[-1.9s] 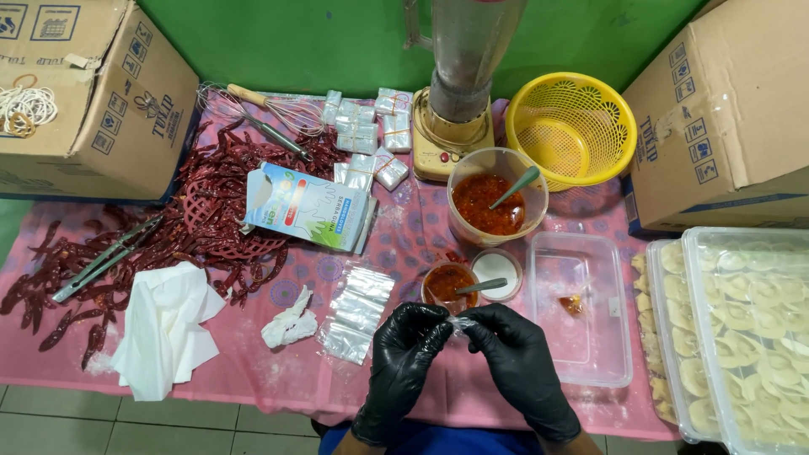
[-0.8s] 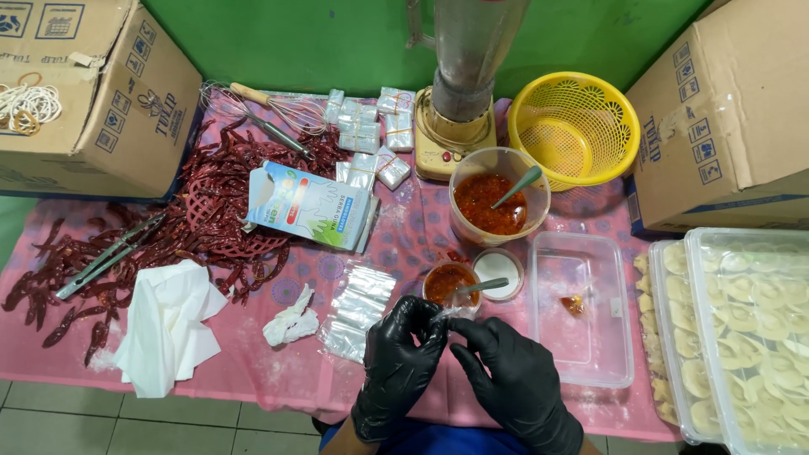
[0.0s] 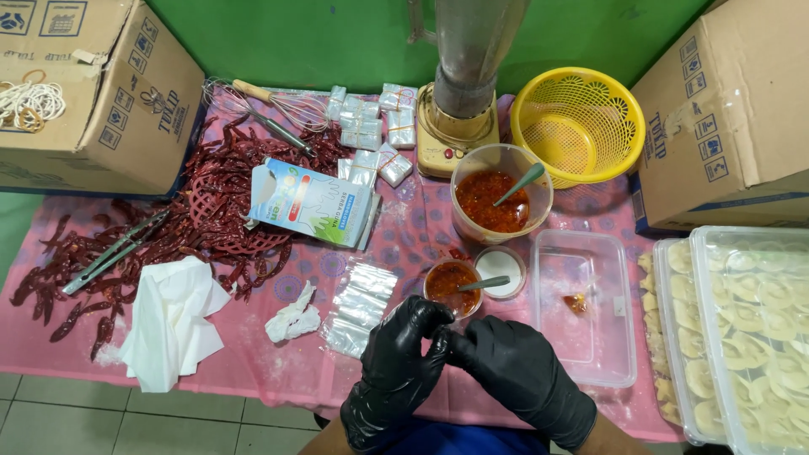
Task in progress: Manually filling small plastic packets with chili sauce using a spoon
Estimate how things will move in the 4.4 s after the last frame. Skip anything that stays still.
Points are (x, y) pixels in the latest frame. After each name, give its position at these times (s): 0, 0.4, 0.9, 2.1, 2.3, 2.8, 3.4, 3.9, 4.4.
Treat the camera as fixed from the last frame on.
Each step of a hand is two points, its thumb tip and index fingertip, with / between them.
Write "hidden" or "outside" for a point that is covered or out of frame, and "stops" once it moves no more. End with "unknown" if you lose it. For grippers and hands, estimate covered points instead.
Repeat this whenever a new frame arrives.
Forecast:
small clear plastic packet: (446, 329) (444, 318) (443, 319) (447, 324) (441, 325) (432, 319) (409, 307) stops
long metal spoon: (483, 284) (483, 284) (483, 284) (483, 284) (483, 284) (483, 284) (477, 293) (487, 302) (502, 296)
left hand: (438, 326)/(444, 319) (439, 324)/(439, 316) (436, 317)/(435, 294) (469, 335)/(460, 283) (468, 333)/(461, 322) (455, 317)/(447, 304) (426, 300)/(420, 282) (428, 300)/(420, 283) (432, 296)/(419, 278)
right hand: (463, 342)/(458, 338) (486, 329)/(450, 308) (476, 338)/(449, 332) (490, 338)/(458, 322) (471, 340)/(442, 328) (492, 318)/(481, 295) (496, 299)/(483, 286) (522, 301)/(506, 295) (548, 290)/(532, 286)

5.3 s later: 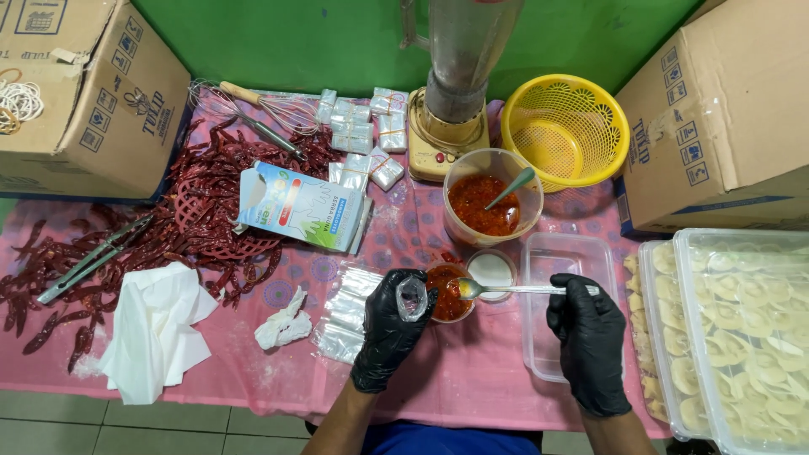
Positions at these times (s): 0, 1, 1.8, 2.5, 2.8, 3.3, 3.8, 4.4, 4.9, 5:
small clear plastic packet: (412, 300) (408, 294) (395, 296) (401, 298) (413, 299) (431, 303) (426, 304) (411, 304) (421, 309) (431, 315)
long metal spoon: (526, 289) (508, 307) (477, 303) (499, 299) (519, 298) (494, 317) (461, 339) (487, 297) (469, 295) (469, 295)
left hand: (434, 292)/(422, 278) (424, 291)/(414, 275) (417, 288)/(404, 276) (424, 290)/(412, 274) (434, 291)/(422, 277) (446, 296)/(433, 282) (437, 296)/(428, 285) (441, 299)/(427, 282) (453, 310)/(434, 255) (463, 318)/(439, 251)
right hand: (574, 284)/(555, 282) (567, 317)/(549, 310) (516, 302)/(499, 298) (547, 298)/(530, 293) (575, 297)/(554, 291) (535, 324)/(518, 312) (495, 365)/(480, 345) (519, 296)/(506, 288) (501, 316)/(503, 280) (483, 322)/(473, 289)

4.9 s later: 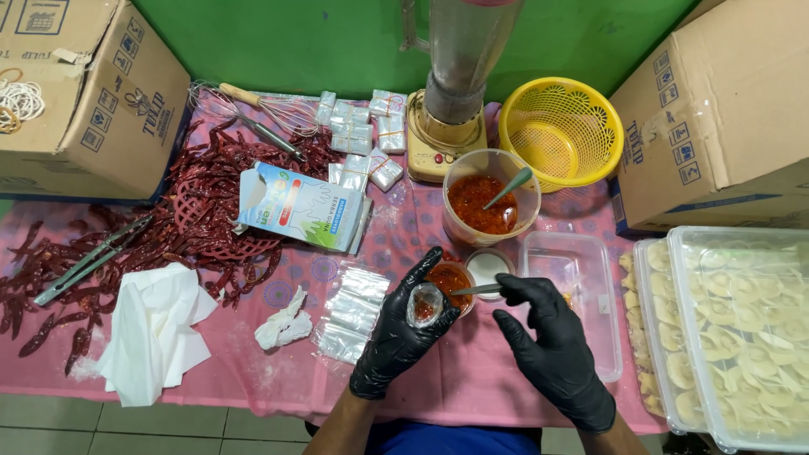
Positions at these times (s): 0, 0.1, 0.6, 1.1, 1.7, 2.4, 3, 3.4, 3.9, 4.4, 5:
small clear plastic packet: (423, 306) (433, 311) (436, 319) (434, 297) (438, 302) (437, 309) (450, 293) (449, 302) (456, 307) stops
left hand: (455, 307)/(435, 253) (465, 315)/(440, 249) (461, 330)/(440, 256) (439, 303)/(436, 291) (445, 307)/(445, 300) (449, 307)/(449, 303) (443, 299)/(442, 300) (457, 300)/(457, 301) (463, 306)/(458, 310) (462, 300)/(463, 301) (458, 307)/(455, 307)
right hand: (501, 313)/(504, 277) (484, 318)/(475, 285) (450, 308)/(450, 308) (444, 321)/(438, 266) (437, 307)/(441, 285) (457, 303)/(450, 298) (472, 294)/(462, 285) (465, 294)/(467, 291) (478, 298)/(472, 293) (461, 301)/(461, 300) (463, 301)/(458, 286)

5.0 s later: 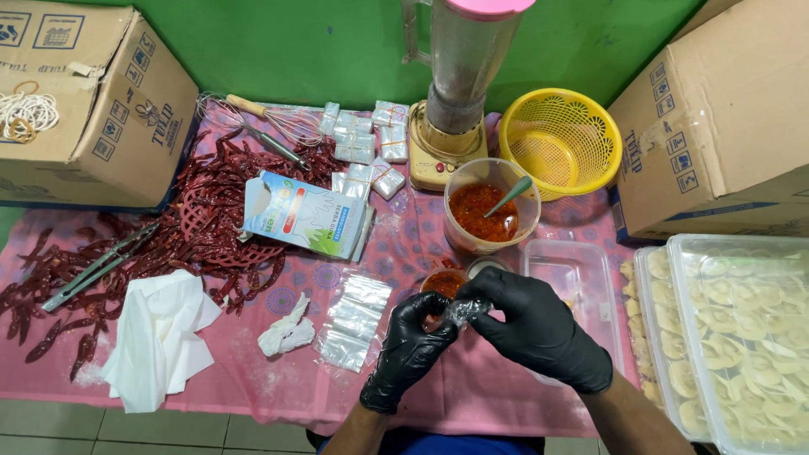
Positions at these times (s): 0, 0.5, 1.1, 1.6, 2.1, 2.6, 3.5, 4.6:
small clear plastic packet: (460, 313) (449, 307) (447, 305) (445, 299) (443, 295) (448, 301) (458, 299) (462, 305)
left hand: (460, 314)/(457, 314) (460, 312)/(456, 317) (456, 309)/(459, 305) (453, 310)/(444, 318) (457, 307)/(436, 260) (447, 313)/(467, 300) (448, 315)/(464, 311) (453, 317)/(464, 330)
right hand: (465, 308)/(460, 292) (467, 293)/(471, 283) (468, 311)/(466, 259) (471, 304)/(470, 272) (458, 282)/(454, 272) (455, 327)/(437, 256) (451, 299)/(449, 291) (471, 289)/(469, 286)

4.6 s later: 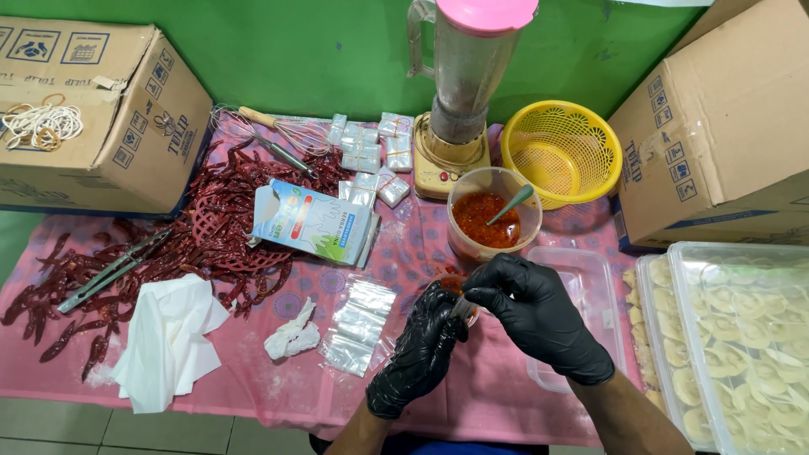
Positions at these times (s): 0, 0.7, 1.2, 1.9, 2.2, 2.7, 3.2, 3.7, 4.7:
small clear plastic packet: (463, 308) (465, 304) (459, 307) (456, 318) (460, 321) (458, 324) (456, 327) (456, 320) (458, 321)
left hand: (454, 320)/(465, 333) (454, 321)/(472, 302) (450, 319)/(463, 326) (452, 319)/(467, 320) (450, 329)/(464, 340) (441, 317)/(451, 341) (445, 335)/(450, 352) (445, 337)/(448, 356) (441, 341)/(447, 359)
right hand: (471, 293)/(470, 290) (473, 287)/(471, 284) (462, 310)/(449, 285) (492, 304)/(455, 305) (489, 299)/(465, 307) (465, 299)/(435, 295) (489, 319)/(457, 319) (478, 311)/(460, 302) (475, 305)/(466, 299)

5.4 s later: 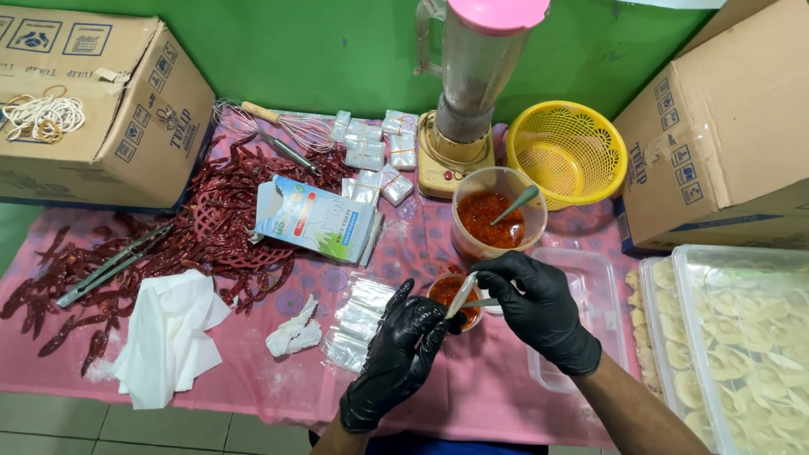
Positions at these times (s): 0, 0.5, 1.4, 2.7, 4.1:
small clear plastic packet: (459, 302) (456, 300) (449, 297) (451, 319) (450, 324)
left hand: (440, 322)/(459, 317) (450, 315)/(453, 305) (448, 298)/(447, 292) (451, 318)/(449, 318) (449, 319)/(450, 317)
right hand: (481, 280)/(478, 270) (472, 277)/(470, 274) (462, 306)/(464, 297) (457, 320)/(463, 323) (462, 326)/(462, 304)

